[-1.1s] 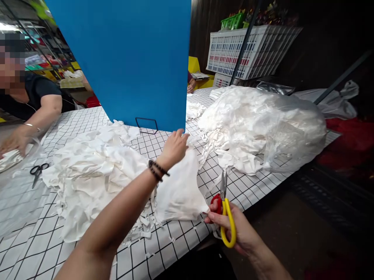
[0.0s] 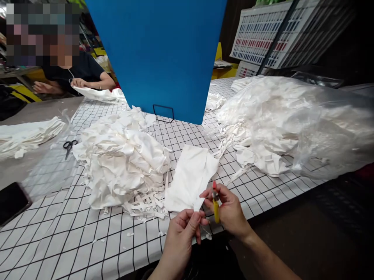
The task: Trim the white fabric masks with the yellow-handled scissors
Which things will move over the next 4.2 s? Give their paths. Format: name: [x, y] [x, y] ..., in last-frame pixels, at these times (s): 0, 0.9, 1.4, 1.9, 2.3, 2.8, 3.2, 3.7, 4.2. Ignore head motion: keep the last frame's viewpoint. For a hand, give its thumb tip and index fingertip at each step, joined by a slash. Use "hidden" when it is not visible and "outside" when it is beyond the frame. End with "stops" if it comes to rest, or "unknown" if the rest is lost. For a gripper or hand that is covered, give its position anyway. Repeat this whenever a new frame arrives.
yellow and red handled scissors: [216, 202] [214, 211] [212, 215] [213, 215] [214, 215] [213, 172] [209, 175] [207, 170] [206, 184]
white fabric mask: [191, 179] [188, 176] [188, 177] [188, 177] [188, 177] [186, 174] [186, 171] [185, 174] [185, 177]
left hand: [200, 210]/[205, 215] [188, 204]/[192, 210] [190, 208]/[194, 216] [190, 207]/[195, 216] [189, 206]/[194, 218] [153, 192]/[156, 191] [206, 194]/[201, 188] [201, 190]/[203, 191] [192, 191]/[193, 196]
right hand: [203, 200]/[205, 196] [209, 220]/[215, 205] [204, 224]/[214, 212] [207, 222]/[217, 215] [210, 218]/[222, 215] [212, 176]/[213, 170] [200, 182]/[206, 178] [198, 178]/[203, 171] [192, 190]/[199, 184]

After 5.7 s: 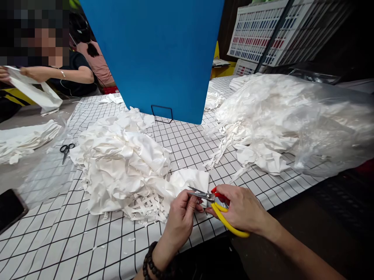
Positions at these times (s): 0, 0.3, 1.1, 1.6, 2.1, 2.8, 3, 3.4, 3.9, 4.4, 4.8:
yellow and red handled scissors: [217, 205] [228, 198] [231, 162] [226, 178] [234, 169] [243, 158] [252, 165] [247, 199] [264, 204] [282, 152] [202, 134]
white fabric mask: [188, 182] [190, 182] [108, 161] stops
white fabric mask: [262, 159] [262, 159] [223, 165] [203, 171] [215, 165] [210, 164] [206, 163] [211, 168] [214, 170] [234, 170] [222, 160]
left hand: [197, 195]/[201, 201] [188, 187]/[192, 190] [224, 177]/[220, 173] [190, 169]/[189, 165] [182, 168]/[187, 166] [222, 173]/[223, 173] [226, 166]/[231, 174] [240, 182]/[236, 193] [240, 193]/[238, 192] [266, 188]/[257, 197] [245, 178]/[242, 187]
right hand: [211, 207]/[222, 203] [218, 203]/[229, 202] [226, 167]/[228, 163] [227, 183]/[230, 176] unknown

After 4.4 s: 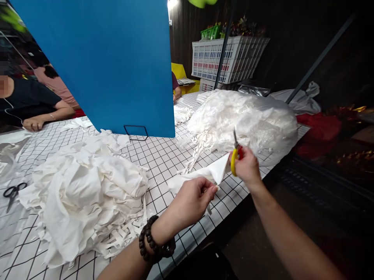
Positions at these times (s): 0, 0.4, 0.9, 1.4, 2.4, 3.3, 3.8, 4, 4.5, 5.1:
yellow and red handled scissors: [235, 154] [167, 151] [191, 192] [199, 212] [198, 214] [203, 181] [207, 186] [190, 196] [199, 171] [168, 175]
white fabric mask: [205, 176] [189, 170] [192, 181] [190, 185] [189, 185] [181, 197] [182, 195] [176, 204] [180, 191] [173, 202]
left hand: [219, 188]/[216, 197] [199, 183]/[202, 191] [169, 201]/[175, 209] [176, 205]/[180, 209] [176, 207]/[181, 214] [178, 174]/[179, 173] [177, 188]/[174, 187] [176, 188]/[172, 190] [166, 211]/[170, 212] [155, 201]/[164, 197]
right hand: [231, 155]/[233, 151] [170, 154]/[166, 148] [183, 201]/[187, 196] [192, 222]/[198, 208] [194, 217]/[199, 213] [196, 187]/[205, 186] [203, 192]/[206, 187] [188, 201]/[192, 193] [192, 175]/[194, 169] [165, 191]/[166, 182]

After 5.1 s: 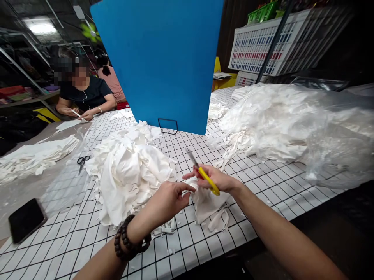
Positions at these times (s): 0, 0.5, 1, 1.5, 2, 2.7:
yellow and red handled scissors: [202, 172] [209, 160] [201, 194] [212, 189] [222, 187] [234, 204]
white fabric mask: [207, 201] [190, 177] [196, 195] [191, 193] [194, 193] [200, 195]
left hand: [187, 195]/[195, 193] [170, 181]/[168, 181] [185, 198]/[186, 199] [201, 208]/[207, 213] [201, 208]/[204, 215] [203, 201]/[207, 206]
right hand: [197, 187]/[198, 179] [200, 167]/[204, 158] [197, 199]/[196, 190] [208, 190]/[209, 185] [210, 187]/[216, 180] [220, 210]/[225, 202]

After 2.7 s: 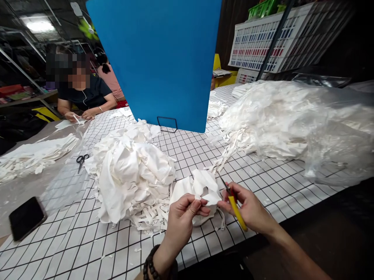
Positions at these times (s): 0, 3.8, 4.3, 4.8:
yellow and red handled scissors: [233, 202] [273, 212] hidden hidden
heap of white fabric masks: [131, 173] [131, 173] [119, 159] [101, 146]
small bunch of white fabric masks: hidden [248, 180] [233, 177] [233, 177]
left hand: [201, 199]/[205, 204] [220, 213]/[219, 172] [140, 176]/[144, 164] [145, 145]/[142, 145]
right hand: [218, 208]/[224, 200] [258, 209]/[262, 214] unknown

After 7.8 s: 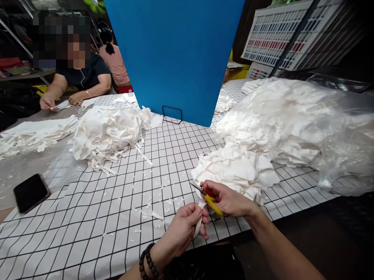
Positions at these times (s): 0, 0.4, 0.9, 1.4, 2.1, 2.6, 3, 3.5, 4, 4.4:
yellow and red handled scissors: [208, 198] [224, 194] [229, 213] [228, 214] [234, 210] [218, 187] [231, 167] [148, 185] [193, 192] [172, 173]
white fabric mask: [202, 198] [209, 196] [209, 196] [208, 194] [209, 194] [193, 179] [156, 175] [132, 210] [153, 187] [152, 215]
left hand: [205, 207]/[207, 215] [206, 196]/[211, 203] [207, 200]/[213, 210] [208, 201]/[213, 215] [205, 198]/[210, 206] [168, 187]/[174, 192] [89, 176]/[89, 187] [69, 235]/[59, 255] [90, 202]/[87, 217] [119, 191]/[120, 184]
right hand: [205, 207]/[206, 198] [210, 198]/[217, 196] [226, 222]/[232, 210] [225, 218]/[231, 212] [223, 211]/[234, 212] [214, 189]/[220, 184] [230, 169]/[234, 164] [154, 181]/[149, 181] [181, 199]/[181, 190] [168, 182]/[172, 174]

